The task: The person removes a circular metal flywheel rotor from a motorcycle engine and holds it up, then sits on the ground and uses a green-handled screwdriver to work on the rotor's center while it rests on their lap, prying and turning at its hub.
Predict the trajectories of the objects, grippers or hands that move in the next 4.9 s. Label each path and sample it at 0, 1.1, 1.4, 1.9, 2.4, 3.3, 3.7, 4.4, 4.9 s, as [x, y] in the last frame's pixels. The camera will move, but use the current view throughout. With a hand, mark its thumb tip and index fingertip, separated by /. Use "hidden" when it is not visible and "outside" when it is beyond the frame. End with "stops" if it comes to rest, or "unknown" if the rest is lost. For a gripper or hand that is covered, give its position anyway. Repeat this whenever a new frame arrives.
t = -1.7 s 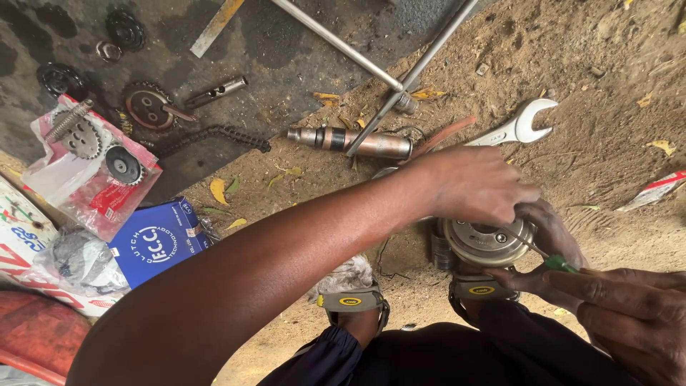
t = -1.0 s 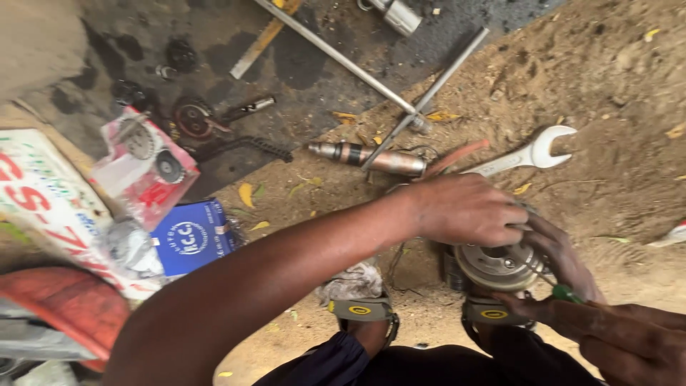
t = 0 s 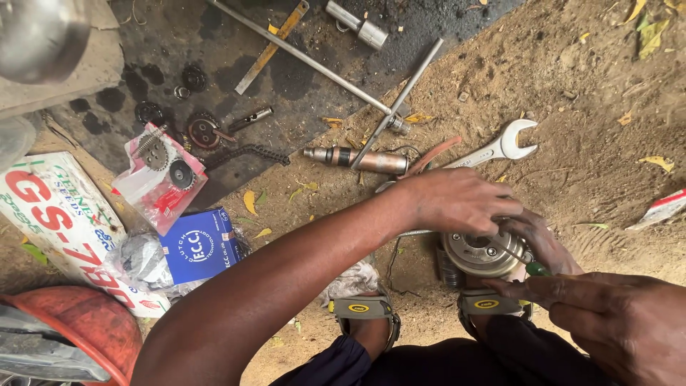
green-handled screwdriver: [534, 267] [536, 265] [528, 266] [537, 273] [539, 281] [533, 277] [533, 286] [530, 280] [527, 281]
left hand: [475, 226]/[473, 226] [488, 228]/[478, 213] [486, 228]/[475, 211] [464, 243]/[469, 221] [469, 297]/[473, 232] [459, 281]/[492, 242] [454, 253]/[491, 239] [455, 275]/[487, 236] [459, 279]/[488, 241]
right hand: [531, 270]/[517, 250] [528, 286]/[517, 282] [495, 232]/[481, 219] [519, 289]/[512, 250] [537, 296]/[520, 276] [548, 303]/[519, 287] [529, 316]/[506, 277] [522, 293]/[506, 271] [498, 282]/[470, 276]

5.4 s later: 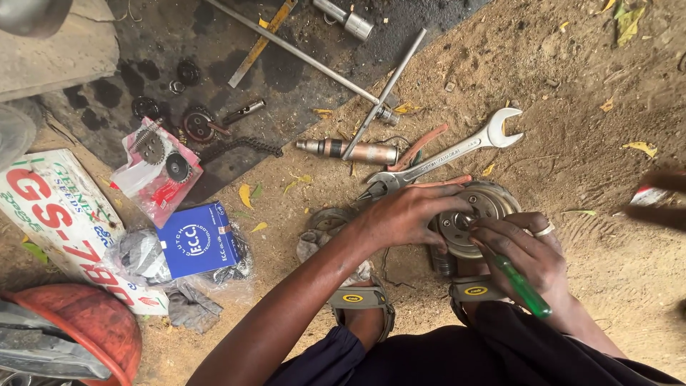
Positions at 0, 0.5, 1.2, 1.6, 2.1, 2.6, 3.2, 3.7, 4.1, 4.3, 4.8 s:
green-handled screwdriver: [506, 266] [501, 264] [490, 268] [458, 280] [469, 307] [551, 235] [575, 196] [575, 197] [573, 201] [579, 214] [603, 238]
left hand: [445, 252]/[469, 210] [443, 246]/[460, 177] [450, 214]/[442, 202] [456, 216]/[454, 194] [452, 212]/[444, 209] [466, 224]/[458, 203] [469, 219]/[459, 204] [469, 219]/[460, 201] [470, 214]/[475, 202] [470, 214]/[480, 205] [460, 223]/[474, 210]
right hand: [476, 248]/[475, 237] [474, 245]/[470, 236] [468, 254]/[466, 234] [459, 261]/[451, 239] [458, 269]/[457, 255] [498, 217]/[496, 215] [524, 192]/[522, 187] [525, 191]/[523, 188] [522, 195]/[523, 187] [526, 202]/[527, 194] [550, 222]/[545, 218]

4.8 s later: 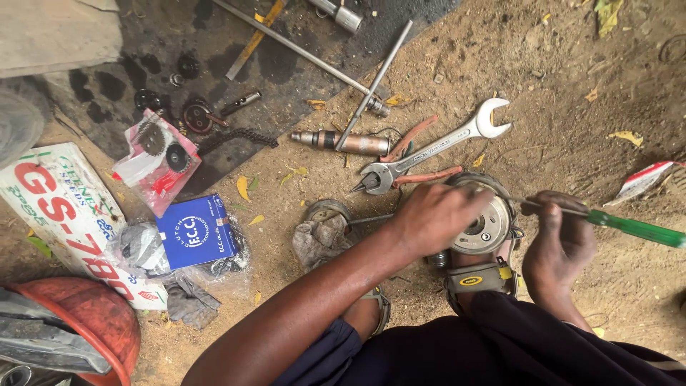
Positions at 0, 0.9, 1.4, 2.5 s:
round metal flywheel rotor: [480, 216] [481, 195] [483, 182] [473, 181]
green-handled screwdriver: [600, 219] [594, 203] [570, 143] [550, 156]
left hand: [460, 210]/[474, 197] [503, 248]/[463, 165] [471, 222]/[434, 172] [446, 196]/[448, 185]
right hand: [549, 205]/[543, 202] [544, 187]/[532, 179] [522, 144]/[509, 138] [503, 152]/[492, 149]

